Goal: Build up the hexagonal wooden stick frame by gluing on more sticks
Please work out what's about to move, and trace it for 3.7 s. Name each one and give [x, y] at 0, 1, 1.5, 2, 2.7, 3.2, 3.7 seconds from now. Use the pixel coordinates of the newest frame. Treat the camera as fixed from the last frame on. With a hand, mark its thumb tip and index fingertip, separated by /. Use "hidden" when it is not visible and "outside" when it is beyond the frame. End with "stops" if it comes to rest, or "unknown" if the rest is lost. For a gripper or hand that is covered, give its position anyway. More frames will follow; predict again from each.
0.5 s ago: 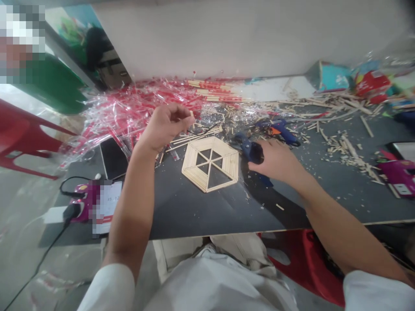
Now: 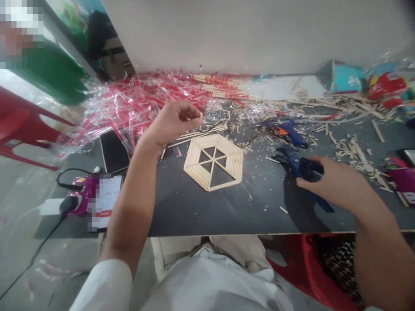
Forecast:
short wooden stick: [202, 117] [213, 131] [223, 130] [219, 142] [209, 152] stops
left hand: [201, 123]/[198, 122] [215, 138]/[208, 133] [198, 140]/[197, 141] [196, 152]/[198, 141] [198, 157]/[200, 146] stops
right hand: [294, 176]/[303, 164] [206, 135]/[213, 125] [215, 134]/[222, 124] [223, 145]/[219, 146] [220, 153]/[214, 153] [218, 151]/[214, 156] [219, 151]/[215, 157]

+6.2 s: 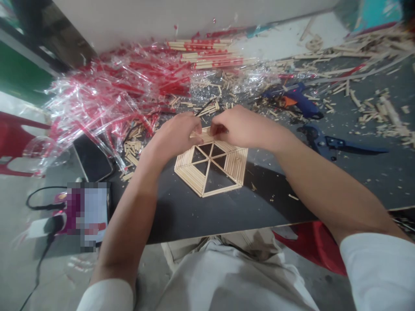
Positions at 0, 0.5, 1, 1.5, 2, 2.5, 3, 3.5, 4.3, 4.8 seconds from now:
left hand: [200, 140]/[199, 135] [197, 141]/[196, 134] [200, 142]/[196, 134] [198, 143]/[196, 133] [196, 143]/[195, 135] [194, 142]/[198, 137] [192, 125]/[192, 137] [190, 138]/[189, 144] [181, 134]/[188, 140] [184, 139]/[190, 142]
right hand: [219, 135]/[213, 140] [216, 138]/[212, 140] [213, 140]/[211, 140] [213, 141]/[211, 140] [214, 141]/[212, 140] [215, 141]/[212, 140] [214, 130]/[217, 137] [217, 123]/[221, 132] outside unknown

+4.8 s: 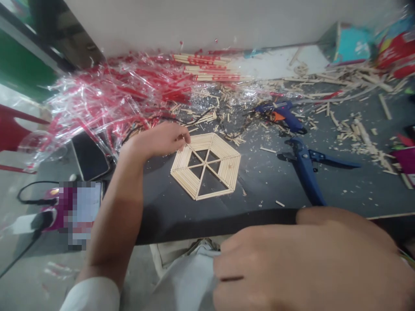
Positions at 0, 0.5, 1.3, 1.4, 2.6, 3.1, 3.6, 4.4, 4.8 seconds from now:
left hand: [183, 143]/[188, 147] [186, 148]/[191, 148] [193, 148]/[192, 146] [192, 148]/[192, 146] [191, 150]/[192, 148] [190, 150]/[192, 148] stops

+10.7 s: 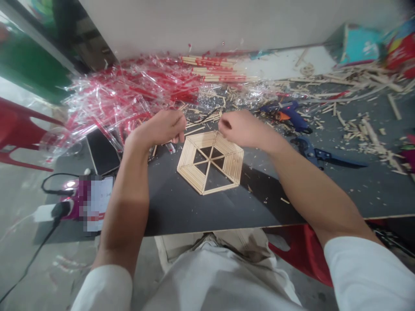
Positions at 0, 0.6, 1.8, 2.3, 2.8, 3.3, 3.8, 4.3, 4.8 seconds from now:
hexagonal wooden stick frame: [209, 161] [209, 161] [217, 170] [219, 174] stops
left hand: [184, 125]/[184, 137] [183, 138]/[183, 141] [207, 154]/[208, 144] unknown
right hand: [221, 127]/[221, 136] [234, 132]/[231, 137] [248, 127]/[245, 124] [245, 130]/[243, 134] [223, 149]/[219, 140] [226, 147]/[222, 143] [230, 137]/[225, 136] [220, 113]/[220, 114] [217, 116]/[218, 112]

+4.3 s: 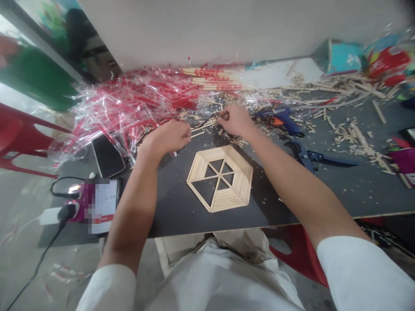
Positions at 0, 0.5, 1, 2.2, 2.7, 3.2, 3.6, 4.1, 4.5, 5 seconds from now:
short wooden stick: hidden hidden [227, 107] [221, 146] [218, 159] [217, 159] [220, 159] stops
left hand: [187, 139]/[188, 141] [188, 141]/[188, 142] [190, 141]/[188, 135] [217, 148]/[209, 156] [204, 153]/[200, 156] [213, 155]/[208, 160] [211, 158]/[210, 163] stops
right hand: [219, 119]/[218, 120] [216, 122]/[217, 117] [225, 121]/[226, 122] [224, 146]/[224, 147] [224, 160]/[226, 162] [221, 160]/[225, 162] [224, 157]/[223, 159] [227, 157]/[226, 159] [229, 161]/[228, 161] [226, 159]/[229, 161]

